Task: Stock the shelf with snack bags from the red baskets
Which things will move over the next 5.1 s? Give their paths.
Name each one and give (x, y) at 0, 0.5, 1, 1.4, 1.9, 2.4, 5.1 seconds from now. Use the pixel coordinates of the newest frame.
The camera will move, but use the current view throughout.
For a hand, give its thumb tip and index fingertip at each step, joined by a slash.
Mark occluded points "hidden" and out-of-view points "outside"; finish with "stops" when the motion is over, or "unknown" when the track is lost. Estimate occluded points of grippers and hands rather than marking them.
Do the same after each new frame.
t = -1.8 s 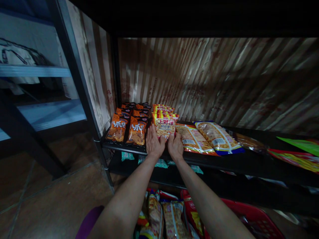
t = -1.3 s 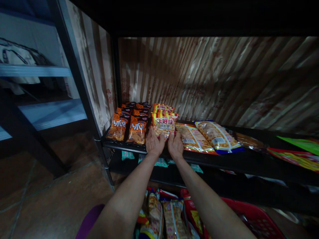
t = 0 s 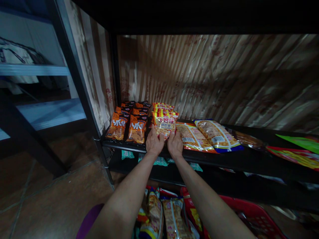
yellow and red prawn cracker bag: (165, 124) (164, 126) (163, 127) (163, 128) (163, 129) (163, 128) (166, 130)
left hand: (161, 134)/(152, 125) (158, 134)/(151, 126) (160, 137)/(154, 127) (161, 154)/(161, 142) (159, 151)/(156, 138) (161, 149)/(156, 136) (162, 136)/(156, 125)
right hand: (173, 133)/(172, 133) (173, 136)/(177, 130) (168, 139)/(176, 132) (170, 139)/(176, 131) (172, 139)/(173, 133) (173, 137)/(175, 131) unknown

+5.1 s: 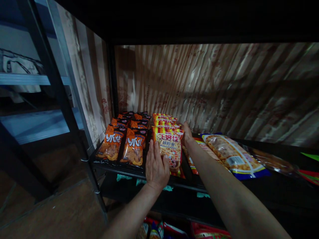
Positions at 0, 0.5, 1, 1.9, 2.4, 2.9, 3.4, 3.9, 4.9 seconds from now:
left hand: (164, 156)/(156, 142) (163, 156)/(157, 142) (163, 156)/(155, 142) outside/(160, 234) outside outside outside/(128, 234) outside/(125, 233) (118, 233)/(119, 229)

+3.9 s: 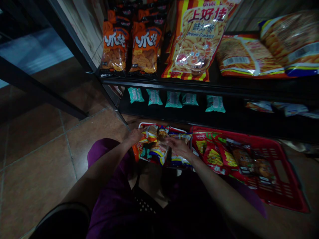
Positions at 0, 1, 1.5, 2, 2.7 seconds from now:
blue-edged clear snack bag: (160, 144) (172, 142) (157, 144) (161, 144) (155, 147)
left hand: (143, 135)/(144, 130) (139, 130)/(139, 129) (139, 132)/(140, 130) (144, 137)/(145, 133) (146, 142)/(146, 133)
right hand: (166, 143)/(165, 141) (182, 136)/(180, 135) (167, 151)/(163, 149) (179, 150)/(181, 141) (157, 149)/(157, 148)

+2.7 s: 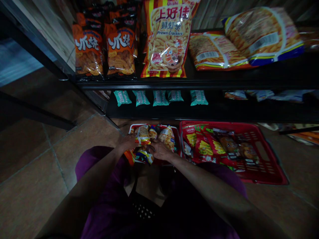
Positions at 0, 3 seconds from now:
orange Mimi snack bag: (138, 141) (157, 119)
blue-edged clear snack bag: (148, 147) (155, 149)
blue-edged clear snack bag: (168, 139) (171, 147)
left hand: (138, 144)/(137, 135) (139, 112)/(145, 113)
right hand: (149, 149)/(149, 148) (173, 125)/(170, 123)

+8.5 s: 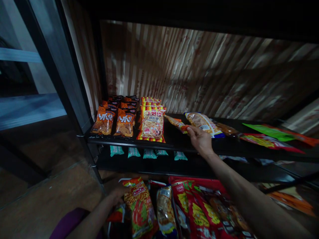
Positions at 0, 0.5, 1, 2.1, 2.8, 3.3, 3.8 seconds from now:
orange Mimi snack bag: (179, 124) (199, 127) (206, 154) (186, 170) (179, 175) (188, 166) (189, 168)
right hand: (188, 128)/(185, 128) (221, 128)/(217, 128) (219, 172)/(207, 162) (203, 186)/(197, 182) (194, 192)/(190, 188) (203, 183)/(200, 181) (202, 185)/(199, 180)

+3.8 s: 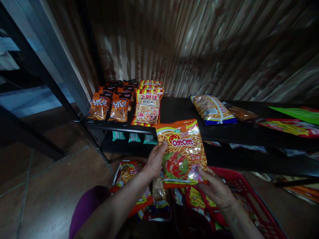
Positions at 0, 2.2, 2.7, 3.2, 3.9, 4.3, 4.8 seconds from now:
orange Mimi snack bag: (181, 153) (188, 170) (189, 172) (185, 167) (197, 161) (193, 164) (163, 156)
left hand: (165, 141)/(169, 142) (171, 154)/(174, 153) (174, 156)/(176, 156) (170, 151)/(172, 151) (176, 157)/(176, 152) (174, 164)/(176, 158) (142, 155)/(148, 150)

